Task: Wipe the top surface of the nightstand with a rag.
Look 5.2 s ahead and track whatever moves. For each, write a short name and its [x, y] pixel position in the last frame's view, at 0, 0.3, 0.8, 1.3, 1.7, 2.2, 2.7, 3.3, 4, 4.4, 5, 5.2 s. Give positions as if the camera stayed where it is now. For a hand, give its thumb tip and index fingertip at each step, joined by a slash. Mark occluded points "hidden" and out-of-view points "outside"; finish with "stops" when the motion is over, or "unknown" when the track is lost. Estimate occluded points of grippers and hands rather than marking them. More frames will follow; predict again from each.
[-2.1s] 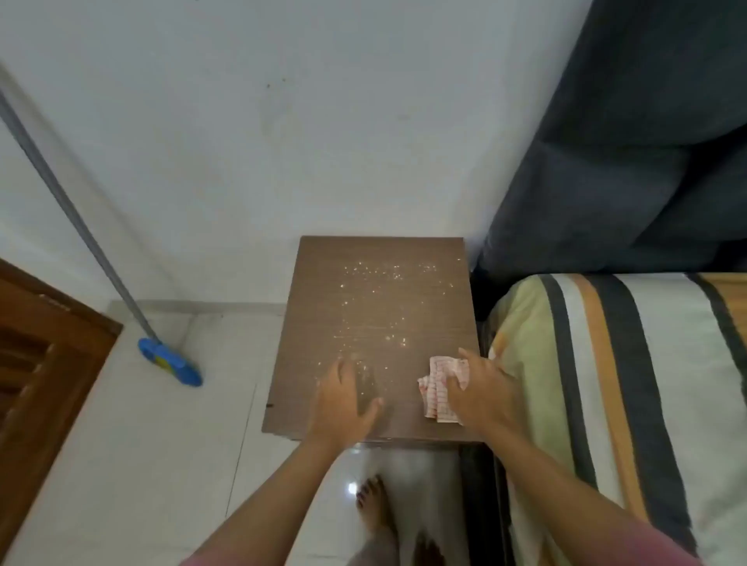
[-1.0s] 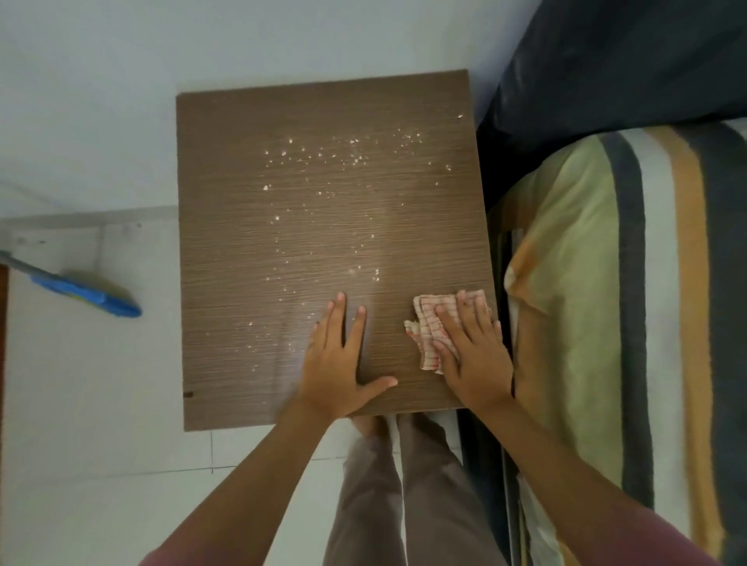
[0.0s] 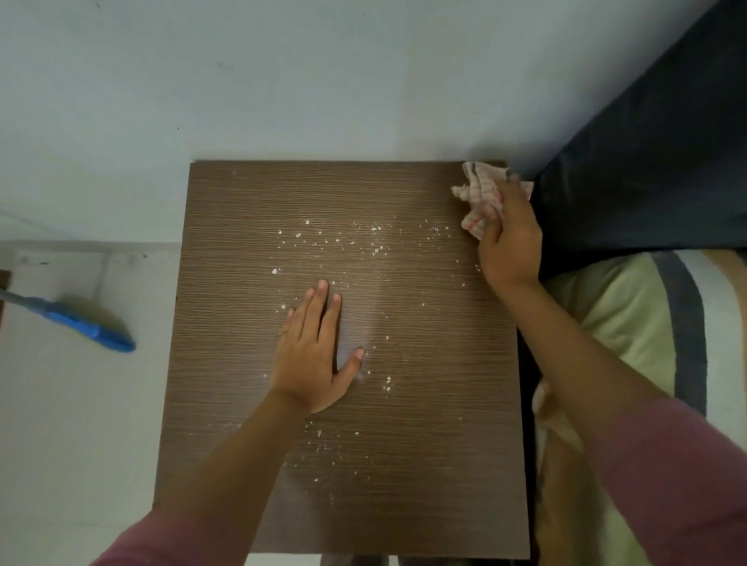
red and white checkered rag: [488, 198] [466, 197] [446, 259] [445, 352] [445, 432] [445, 469] [444, 510] outside [468, 344] [461, 222] [396, 207] [392, 233]
left hand: [360, 345]/[333, 296] [360, 347]/[332, 297] [360, 347]/[334, 298] [361, 347]/[332, 294] [341, 500]/[298, 430] [305, 520]/[265, 464] [303, 518]/[263, 463] [301, 526]/[262, 464] [262, 361]/[228, 313] [263, 337]/[237, 292] stops
right hand: [492, 207]/[501, 177] [457, 205]/[465, 171] [437, 270]/[436, 240] [435, 365]/[433, 328] [436, 446]/[436, 402] [436, 485]/[439, 438] [433, 526]/[436, 476] outside/[415, 561] [468, 358]/[479, 326] [453, 230]/[472, 202] [386, 215]/[385, 182] [383, 240]/[377, 209]

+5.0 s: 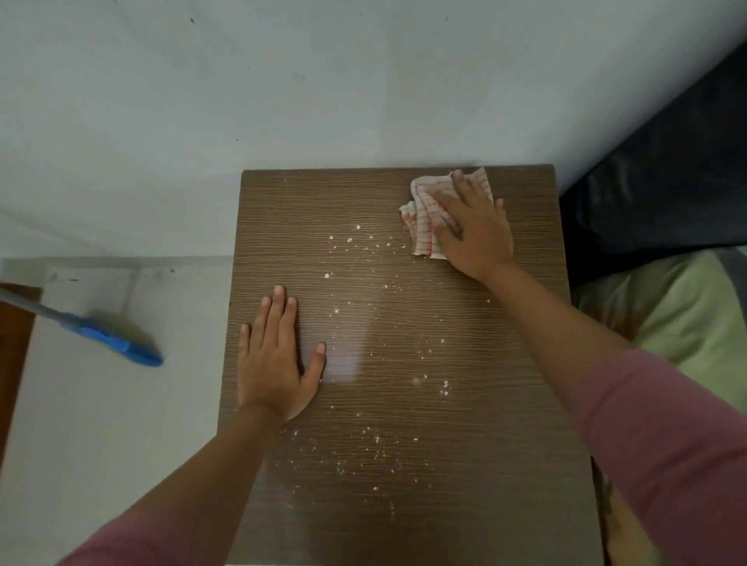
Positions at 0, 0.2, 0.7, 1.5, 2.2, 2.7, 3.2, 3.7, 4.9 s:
red and white checkered rag: [445, 211] [442, 236] [445, 320] [440, 417] [439, 509] [439, 555] outside [482, 344] [409, 204]
left hand: [321, 342]/[290, 299] [321, 342]/[289, 299] [322, 350]/[292, 306] [312, 471]/[281, 413] [314, 476]/[280, 414] [313, 476]/[279, 414] [310, 478]/[282, 418] [301, 358]/[274, 307] [314, 316]/[288, 275]
right hand: [436, 219]/[433, 187] [434, 243]/[427, 213] [434, 329]/[429, 292] [429, 425]/[429, 383] [433, 523]/[430, 474] outside/[427, 536] outside/[438, 553] [493, 353]/[504, 325] [405, 208]/[406, 179]

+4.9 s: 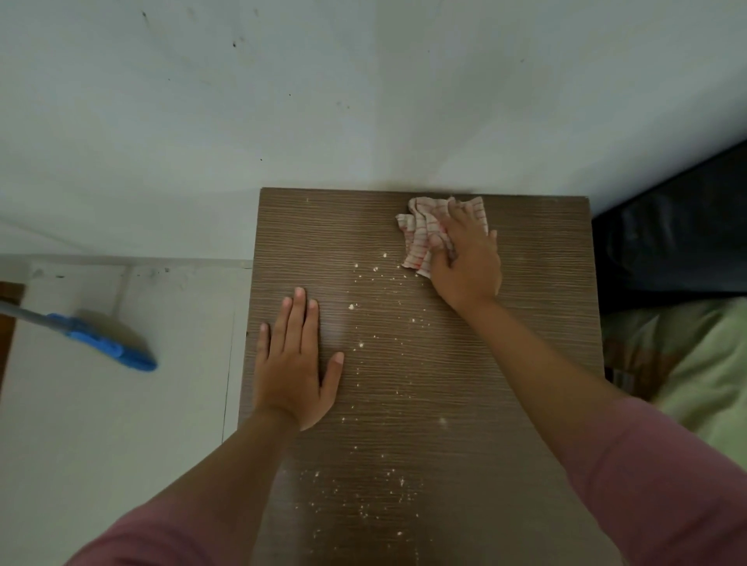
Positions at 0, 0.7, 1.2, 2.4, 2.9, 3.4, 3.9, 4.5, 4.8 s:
red and white checkered rag: [440, 232] [412, 316] [410, 399] [403, 525] [398, 565] outside outside [442, 512] [437, 512]
left hand: [337, 349]/[309, 302] [340, 352]/[311, 304] [324, 509]/[296, 446] [329, 537]/[293, 464] [330, 540]/[293, 464] [329, 535]/[293, 462] [329, 532]/[295, 462] [330, 532]/[295, 463] [327, 519]/[295, 459]
right hand: [435, 237]/[437, 205] [407, 321]/[401, 291] [403, 405]/[400, 373] [398, 534]/[390, 501] outside/[390, 540] outside outside [442, 518]/[450, 477] [419, 515]/[436, 473]

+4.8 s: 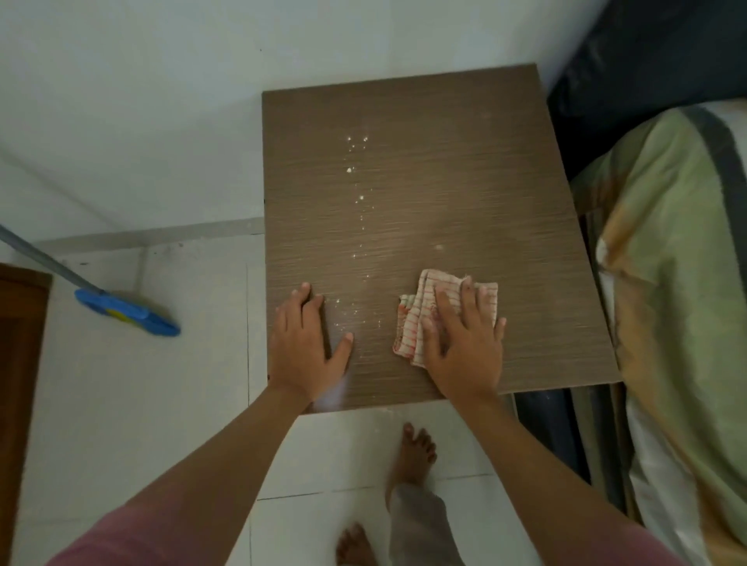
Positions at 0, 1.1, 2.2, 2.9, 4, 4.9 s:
red and white checkered rag: [444, 317] [392, 404] [460, 120] [339, 112] [352, 237] [362, 301]
left hand: [350, 331]/[317, 298] [338, 306]/[309, 266] [337, 214]/[308, 180] [337, 215]/[308, 185] [321, 316]/[307, 278] [323, 324]/[307, 283]
right hand: [428, 319]/[438, 290] [400, 415]/[381, 386] [472, 115]/[475, 104] [337, 110]/[335, 94] [351, 239]/[341, 220] [361, 303]/[349, 280]

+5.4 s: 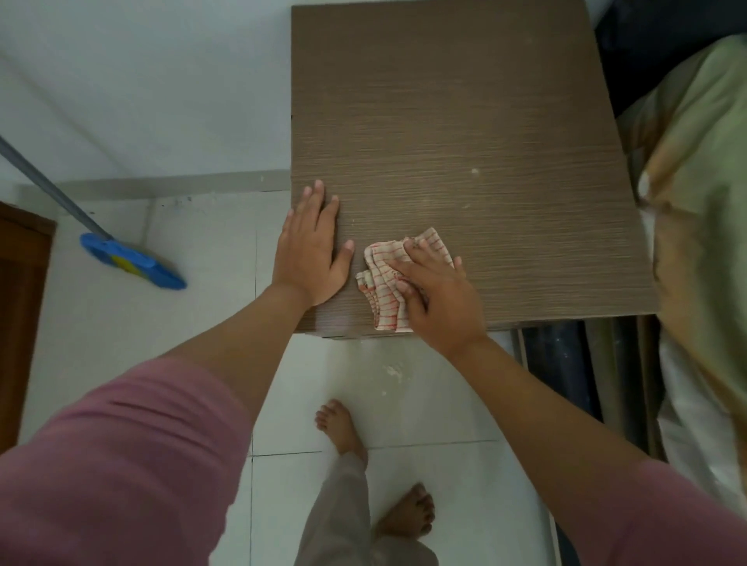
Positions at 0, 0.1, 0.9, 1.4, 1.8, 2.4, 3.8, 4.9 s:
red and white checkered rag: [403, 279] [402, 291] [501, 215] [440, 181] [406, 218] [378, 328] [354, 343] [394, 120]
left hand: [350, 241]/[332, 199] [350, 241]/[333, 198] [350, 241]/[333, 200] [349, 242]/[333, 202] [342, 241]/[327, 211] [320, 298]/[310, 256] [321, 299]/[310, 258] [326, 302]/[299, 224]
right hand: [399, 279]/[390, 255] [402, 290]/[390, 266] [517, 210]/[519, 197] [440, 177]/[441, 163] [410, 218]/[405, 199] [388, 323]/[376, 303] [369, 336]/[355, 315] [388, 118]/[394, 97]

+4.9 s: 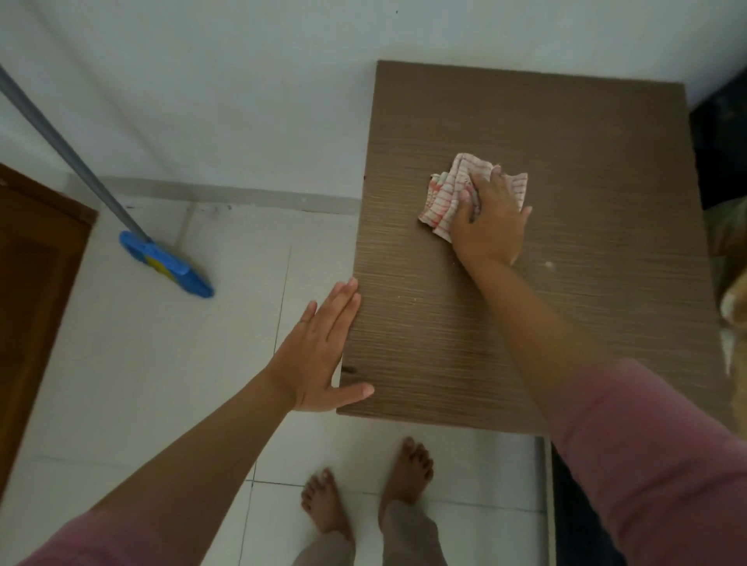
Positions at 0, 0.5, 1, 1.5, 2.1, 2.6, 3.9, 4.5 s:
red and white checkered rag: [469, 196] [450, 120] [414, 110] [403, 215] [404, 343] [409, 426] [530, 402] [524, 408]
left hand: [376, 384]/[358, 294] [388, 324]/[363, 240] [387, 321]/[364, 240] [374, 356]/[359, 289] [353, 390]/[349, 328] [353, 392]/[348, 330] [375, 412]/[371, 373] [374, 414]/[375, 383]
right hand: [465, 195]/[473, 172] [447, 114]/[451, 98] [403, 111]/[402, 83] [390, 227]/[387, 190] [394, 354]/[392, 315] [418, 431]/[407, 398] [532, 407]/[533, 377] [523, 413]/[525, 386]

